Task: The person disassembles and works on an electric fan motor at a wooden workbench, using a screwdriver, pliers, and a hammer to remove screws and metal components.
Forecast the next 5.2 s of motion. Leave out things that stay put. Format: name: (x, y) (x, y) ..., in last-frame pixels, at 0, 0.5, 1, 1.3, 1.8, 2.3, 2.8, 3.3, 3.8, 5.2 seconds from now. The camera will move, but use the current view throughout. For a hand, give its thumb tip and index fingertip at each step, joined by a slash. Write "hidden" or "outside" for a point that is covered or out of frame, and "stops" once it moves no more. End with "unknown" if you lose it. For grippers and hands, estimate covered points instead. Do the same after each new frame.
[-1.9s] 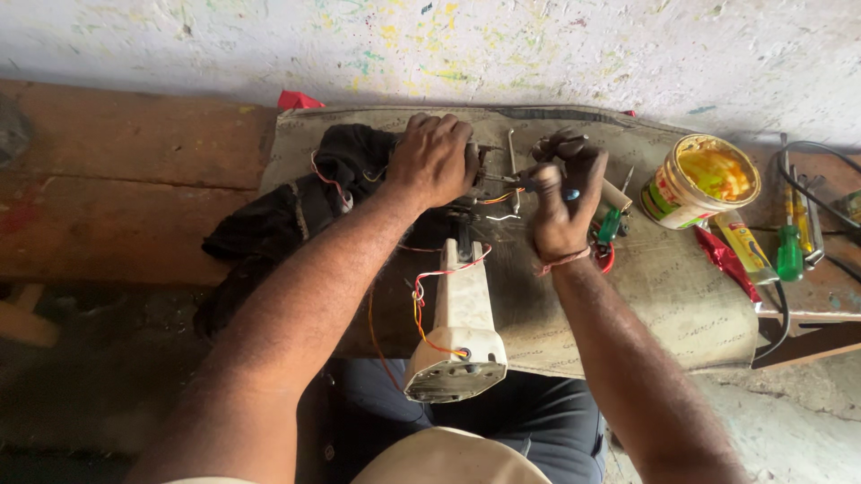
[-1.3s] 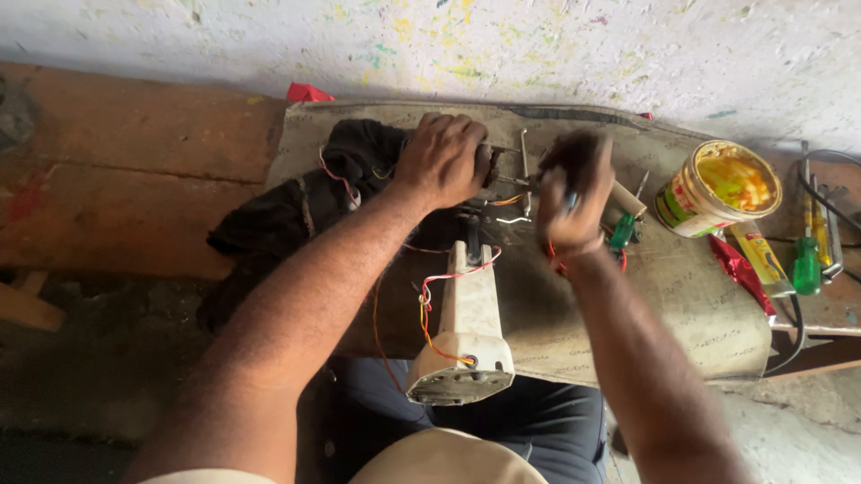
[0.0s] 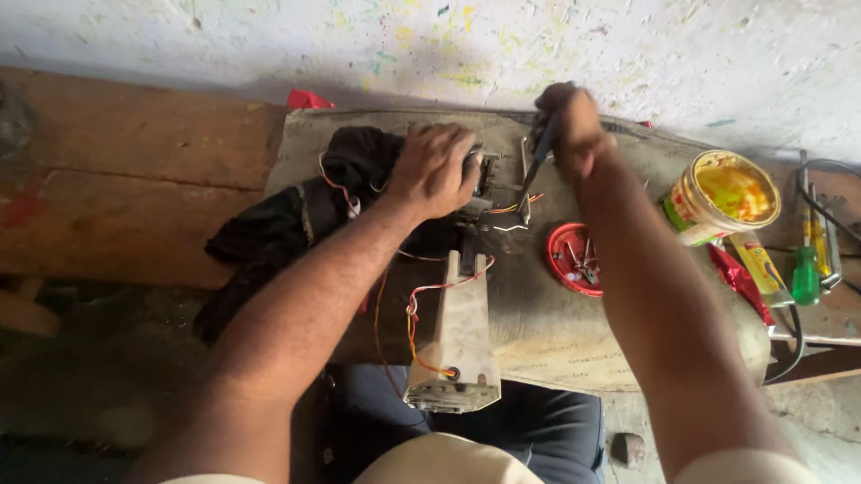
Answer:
blue-handled pliers: (538, 159) (538, 148) (500, 201) (534, 151) (509, 205) (542, 137) (534, 150) (683, 271) (698, 279) (698, 279)
wooden-handled claw hammer: (606, 186) (606, 186) (606, 186) (606, 186) (606, 186) (606, 186) (606, 186) (606, 186) (601, 169) (642, 213)
left hand: (478, 154)/(474, 140) (471, 157)/(470, 141) (472, 156)/(472, 136) (474, 155)/(472, 139) (471, 154)/(470, 137) (472, 154)/(470, 138) (474, 153)/(472, 138) (471, 146)/(471, 134) (469, 145)/(470, 133) (467, 138)/(466, 129)
right hand: (547, 93)/(545, 88) (536, 118)/(538, 109) (531, 215)/(560, 170) (536, 84)/(536, 93) (538, 205)/(557, 165) (550, 96)/(552, 85) (525, 93)/(525, 107) (647, 259)/(654, 240) (605, 191)/(614, 166) (598, 215)/(594, 221)

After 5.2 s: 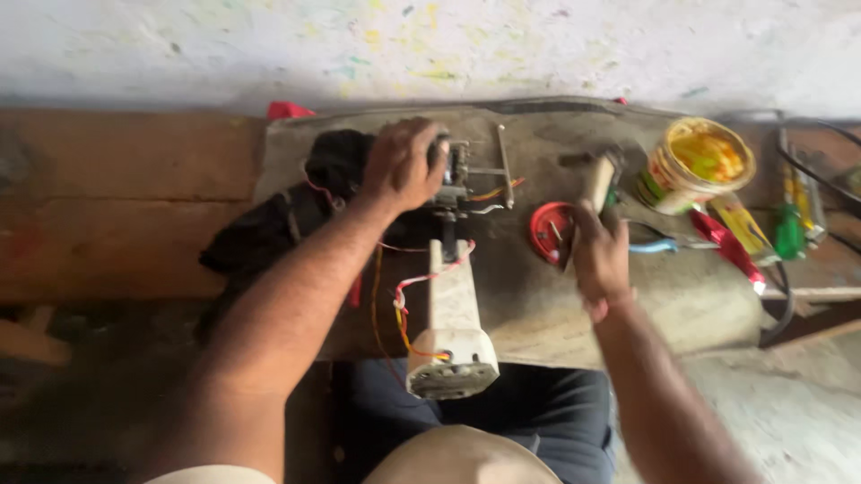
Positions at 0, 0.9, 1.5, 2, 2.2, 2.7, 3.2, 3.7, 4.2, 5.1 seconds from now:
blue-handled pliers: (667, 245) (647, 257) (508, 191) (439, 187) (440, 196) (454, 162) (378, 213) (468, 153) (480, 144) (381, 204)
wooden-handled claw hammer: (595, 191) (557, 181) stops
left hand: (438, 138)/(436, 129) (451, 144)/(444, 128) (459, 135)/(452, 131) (456, 140)/(452, 138) (458, 140)/(454, 131) (460, 138)/(451, 140) (460, 139)/(452, 141) (453, 148)/(447, 140) stops
right hand: (573, 202)/(570, 208) (657, 250)/(655, 223) (588, 129)/(556, 125) (544, 143)/(531, 112) (519, 157)/(537, 128) (518, 134)/(523, 110) (501, 178)/(513, 151) (530, 133)/(527, 121) (512, 86)/(512, 96) (505, 171)/(539, 120)

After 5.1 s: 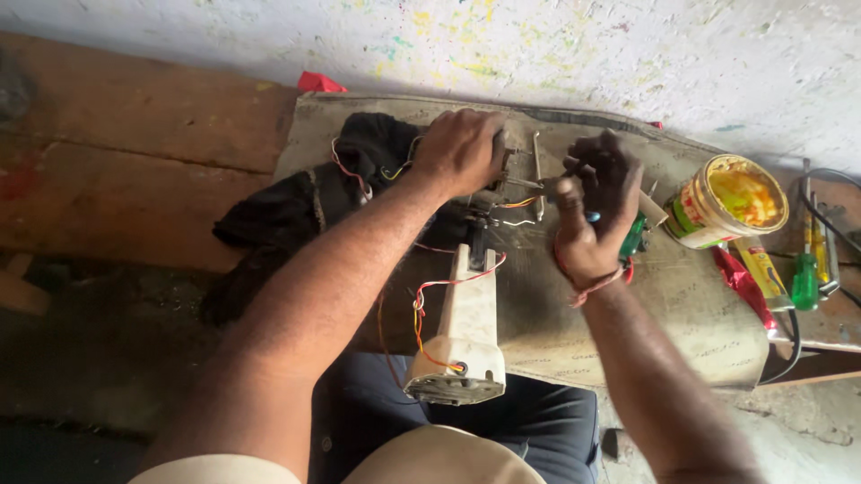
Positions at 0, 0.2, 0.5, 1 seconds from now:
blue-handled pliers: (579, 202) (571, 197) (574, 166) (581, 201)
right hand: (563, 177)/(604, 130) (560, 190)/(594, 154) (561, 136)/(572, 124) (577, 173)/(596, 135)

